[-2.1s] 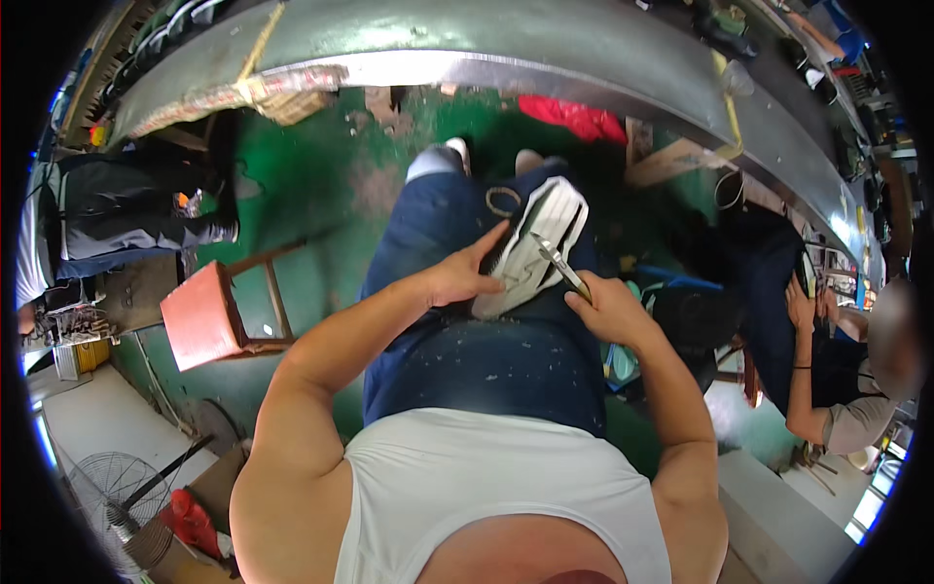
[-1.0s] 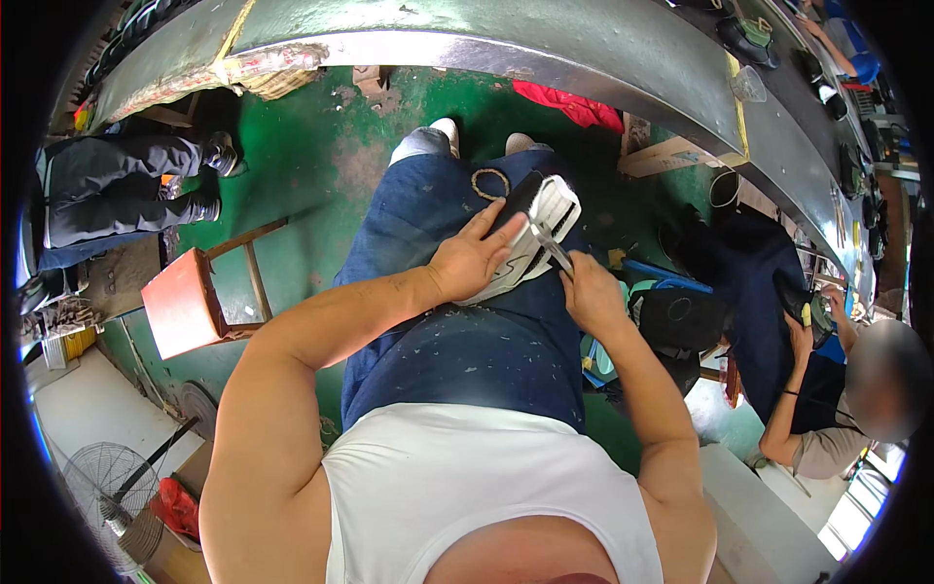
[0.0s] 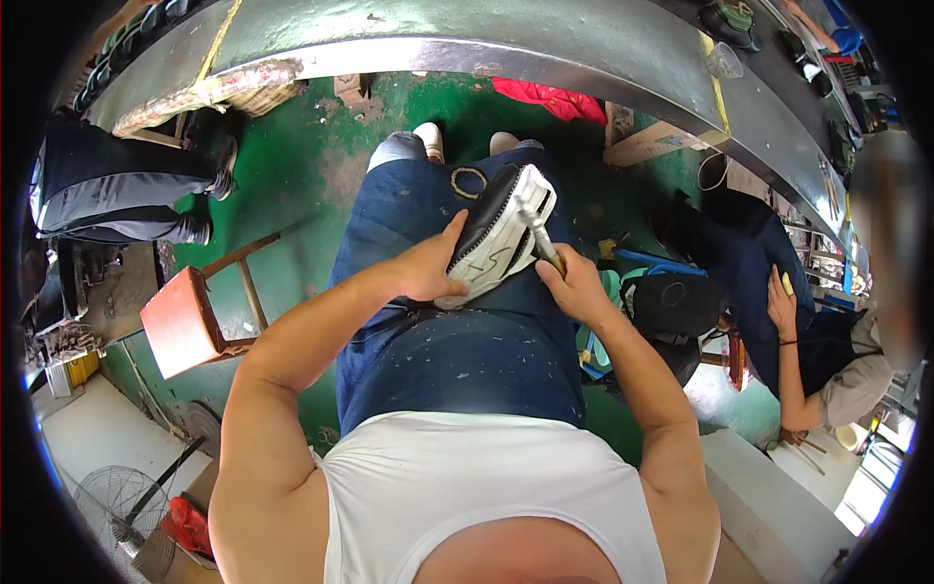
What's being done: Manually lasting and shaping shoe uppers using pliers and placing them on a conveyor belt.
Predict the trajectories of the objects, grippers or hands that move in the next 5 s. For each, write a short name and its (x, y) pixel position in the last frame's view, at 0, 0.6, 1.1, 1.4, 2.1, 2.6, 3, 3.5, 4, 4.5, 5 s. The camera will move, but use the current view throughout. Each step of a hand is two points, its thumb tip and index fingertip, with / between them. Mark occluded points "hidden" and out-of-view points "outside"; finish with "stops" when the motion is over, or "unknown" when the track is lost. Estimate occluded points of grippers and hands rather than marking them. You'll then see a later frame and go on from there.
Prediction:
metal lasting pliers: (541, 238) (560, 237) (519, 233) (511, 237) (527, 249) (528, 197) (513, 263) (524, 279) (535, 301) (527, 323) (512, 277)
left hand: (468, 291)/(464, 214) (507, 141)/(511, 170) (471, 197)/(491, 194) (483, 193)/(489, 178) (499, 191)/(497, 191) (510, 206)/(511, 196) (507, 206)/(508, 206) (504, 229)/(506, 204) (503, 251)/(483, 196) (484, 265)/(457, 215) (484, 288)/(457, 217)
right hand: (535, 275)/(543, 260) (558, 277)/(557, 263) (544, 266)/(555, 252) (509, 264)/(515, 261) (539, 260)/(523, 269) (540, 209)/(543, 229) (534, 291)/(542, 272) (533, 304)/(540, 298) (542, 325)/(547, 324) (549, 338)/(548, 318) (524, 298)/(534, 294)

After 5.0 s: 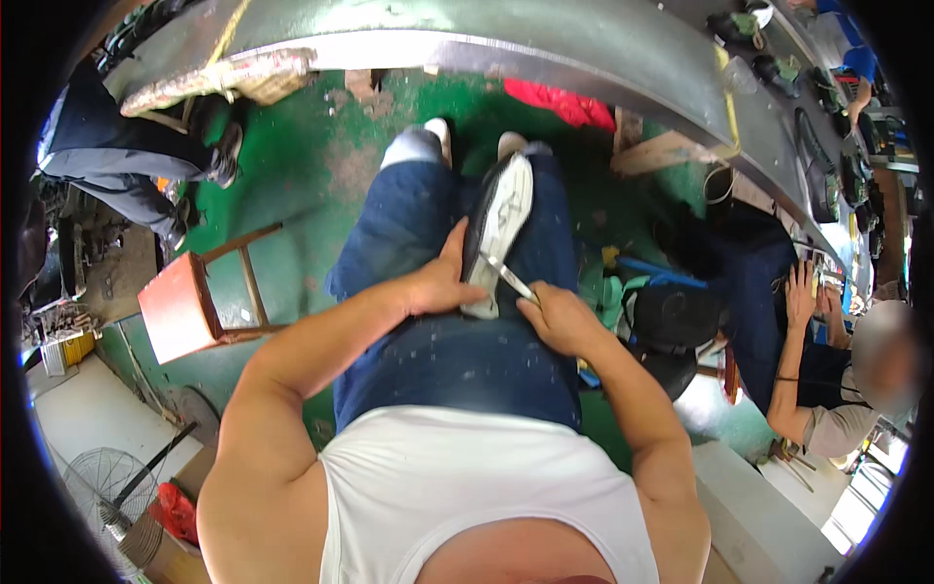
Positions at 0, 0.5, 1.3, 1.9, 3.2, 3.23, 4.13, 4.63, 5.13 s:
metal lasting pliers: (512, 280) (550, 272) (521, 290) stops
black shoe on green last: (496, 234) (508, 129) (512, 89) (534, 81) outside outside outside outside outside
black shoe on green last: hidden hidden hidden hidden outside outside outside (412, 17) (477, 249)
left hand: (485, 290)/(461, 218) (455, 90)/(509, 101) (463, 51)/(528, 60) (469, 64)/(527, 63) outside outside outside (359, 132)/(374, 87) (495, 262)/(491, 205)
right hand: (524, 303)/(534, 299) (543, 297)/(546, 304) (518, 189)/(552, 121) (493, 157)/(520, 96) outside outside outside outside (578, 195)/(590, 177)

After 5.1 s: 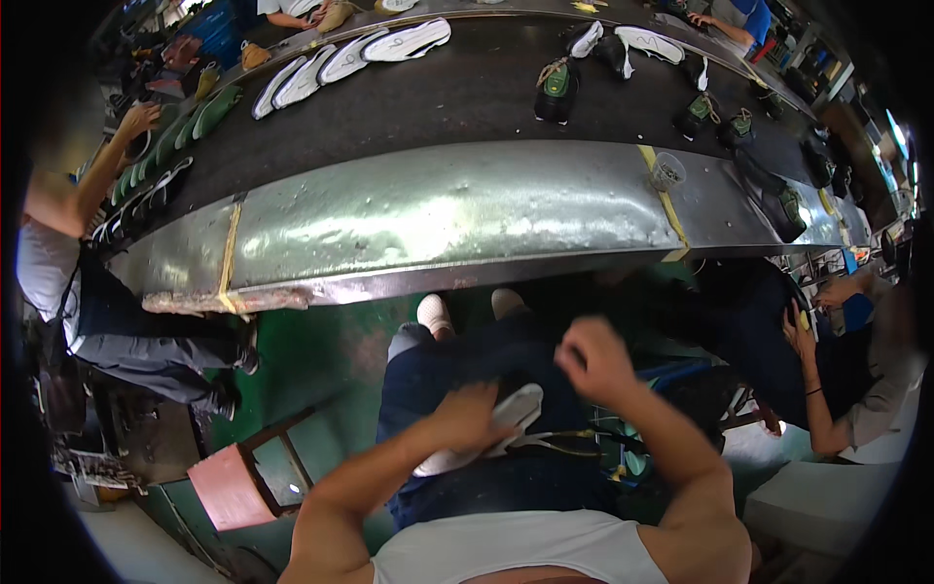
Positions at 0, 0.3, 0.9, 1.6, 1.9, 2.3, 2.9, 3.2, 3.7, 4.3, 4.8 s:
metal lasting pliers: (546, 441) (567, 442) (532, 402) (545, 391) (548, 373) (541, 378) (540, 381) (564, 352) (556, 360) (558, 373) (565, 394)
black shoe on green last: (489, 428) (478, 421) (465, 468) (491, 440) (497, 441) (496, 438) (501, 434) (505, 428) (517, 400) (520, 409) (512, 410)
left hand: (510, 425)/(495, 377) (511, 368)/(508, 339) (463, 401)/(457, 356) (496, 400)/(485, 339) (510, 403)/(501, 340) (499, 374)/(499, 337) (502, 370)/(503, 341) (505, 367)/(504, 338) (488, 343)/(500, 342) (499, 389)/(489, 381) (500, 426)/(498, 382)
right hand: (561, 356)/(567, 336) (580, 468)/(579, 439) (526, 460)/(516, 447) (543, 426)/(523, 425) (552, 426)/(549, 412) (543, 422)/(533, 420) (562, 428)/(564, 416) (553, 410)/(557, 409) (530, 398)/(542, 382) (540, 418)/(552, 393) (570, 433)/(566, 410)

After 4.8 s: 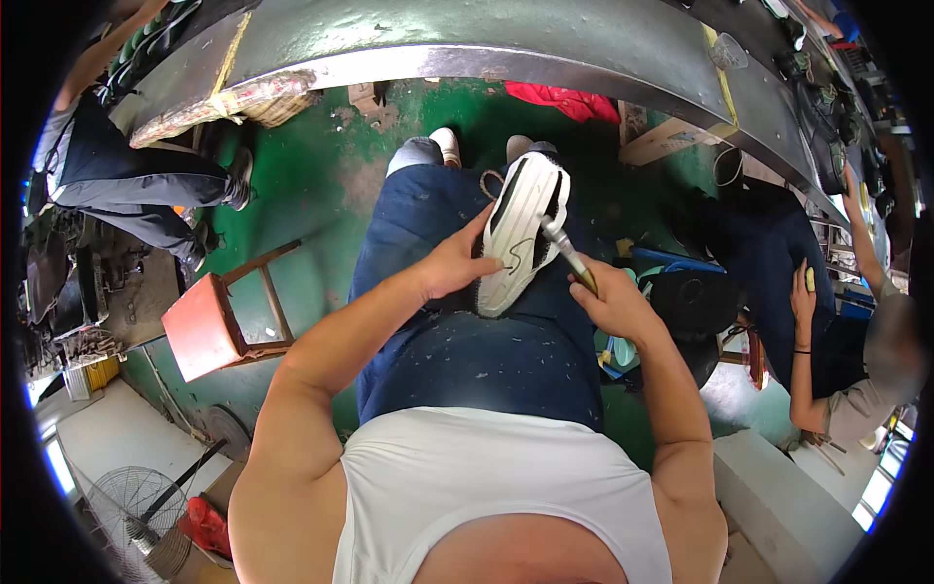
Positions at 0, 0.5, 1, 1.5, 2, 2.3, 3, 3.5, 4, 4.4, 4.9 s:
metal lasting pliers: (569, 254) (531, 260) (538, 241) (560, 230) (550, 204) (548, 213) (598, 242) (548, 243) (532, 230) (540, 240) (567, 237)
black shoe on green last: (520, 234) (521, 239) (516, 230) (519, 229) (521, 230) (520, 228) (511, 217) (514, 239) (504, 244) (511, 233) (513, 237)
left hand: (498, 260)/(504, 214) (483, 228)/(500, 220) (477, 210)/(485, 208) (506, 231)/(513, 193) (509, 246)/(509, 205) (496, 239)/(480, 212) (552, 171)/(533, 122) (492, 194)/(512, 202) (484, 204)/(504, 208) (513, 194)/(512, 193) (527, 200)/(517, 197)
right hand: (574, 287)/(574, 260) (562, 290)/(566, 272) (549, 268)/(553, 243) (565, 262)/(573, 262) (552, 221)/(566, 221) (547, 236)/(555, 235) (580, 271)/(582, 260) (565, 271)/(566, 241) (543, 255)/(555, 259) (533, 258)/(533, 271) (575, 254)/(568, 262)

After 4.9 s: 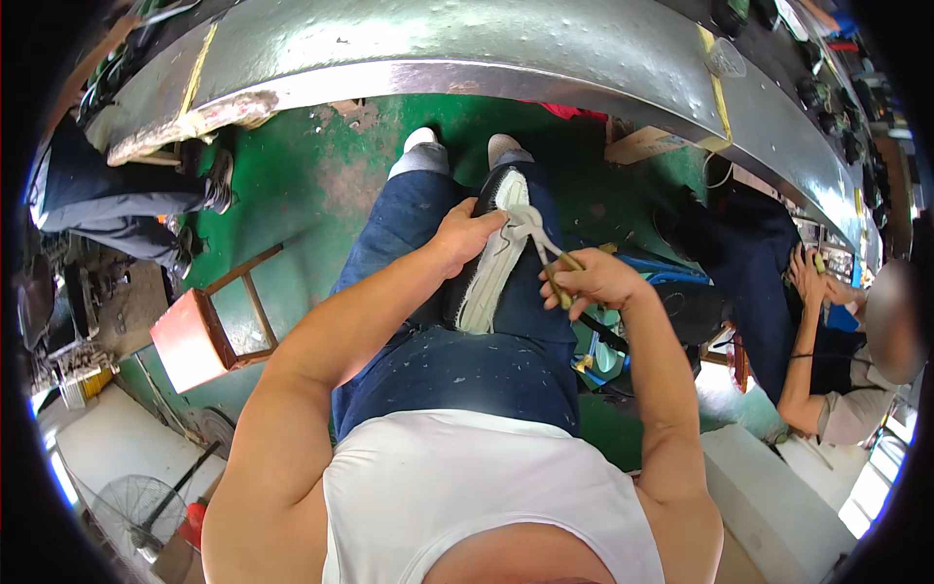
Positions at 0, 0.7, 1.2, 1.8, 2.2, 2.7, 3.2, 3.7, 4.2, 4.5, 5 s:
metal lasting pliers: (544, 251) (560, 238) (515, 280) (520, 315) (541, 309) (542, 276) (549, 267) (555, 236) (558, 220) (555, 211) (540, 259)
black shoe on green last: (489, 250) (486, 251) (485, 252) (494, 247) (497, 253) (493, 246) (408, 58) outside outside stops
black shoe on green last: hidden hidden hidden hidden hidden hidden outside outside outside outside (334, 64)
left hand: (503, 212)/(494, 206) (508, 221)/(494, 211) (505, 220)/(491, 209) (501, 252)/(472, 204) (485, 293)/(455, 233) (492, 262)/(452, 212) (424, 21)/(419, 9) outside outside outside (312, 141)/(328, 90)
right hand: (552, 270)/(545, 276) (561, 261)/(570, 270) (530, 304)/(535, 281) (541, 338)/(547, 323) (551, 337)/(551, 341) (543, 298)/(541, 305) (560, 277)/(540, 294) (565, 241)/(544, 262) (568, 212)/(546, 237) (566, 214)/(544, 237) (551, 272)/(530, 289)

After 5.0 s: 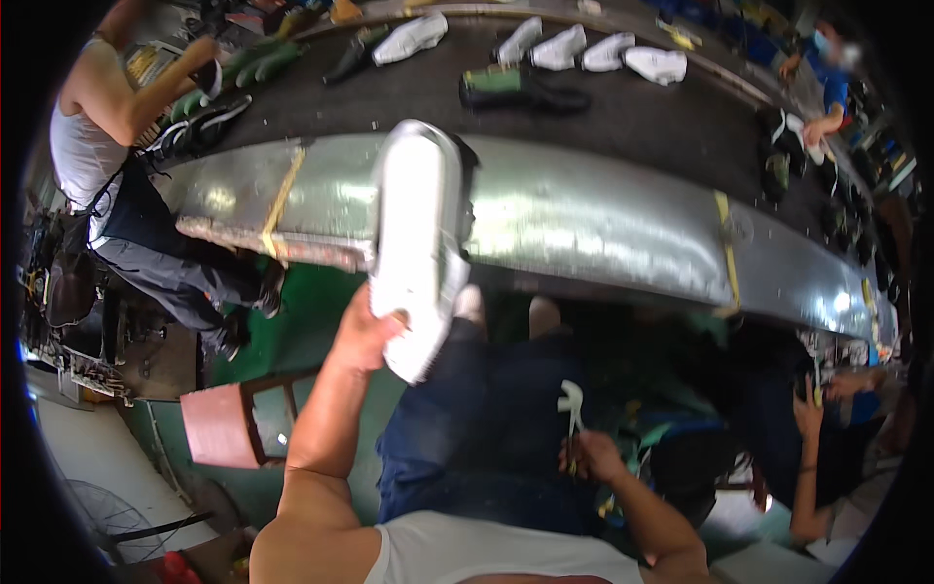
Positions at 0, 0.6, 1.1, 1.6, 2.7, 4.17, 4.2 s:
metal lasting pliers: (574, 418) (589, 426) (543, 423) (534, 396) (573, 387) (561, 401) (563, 402)
black shoe on green last: (420, 245) (525, 415) (508, 418) (498, 414) (529, 405) (534, 400) (536, 400)
left hand: (404, 317)/(412, 265) (567, 378)/(552, 341) (504, 386)/(507, 341) (494, 373)/(494, 340) (504, 402)/(511, 371) (518, 403)/(517, 372) (520, 405)/(522, 372)
right hand: (583, 429)/(564, 442) (583, 447)/(573, 446) (541, 456)/(531, 440) (538, 419)/(544, 410) (546, 420)/(572, 399) (575, 423)/(579, 401) (576, 424)/(580, 404)

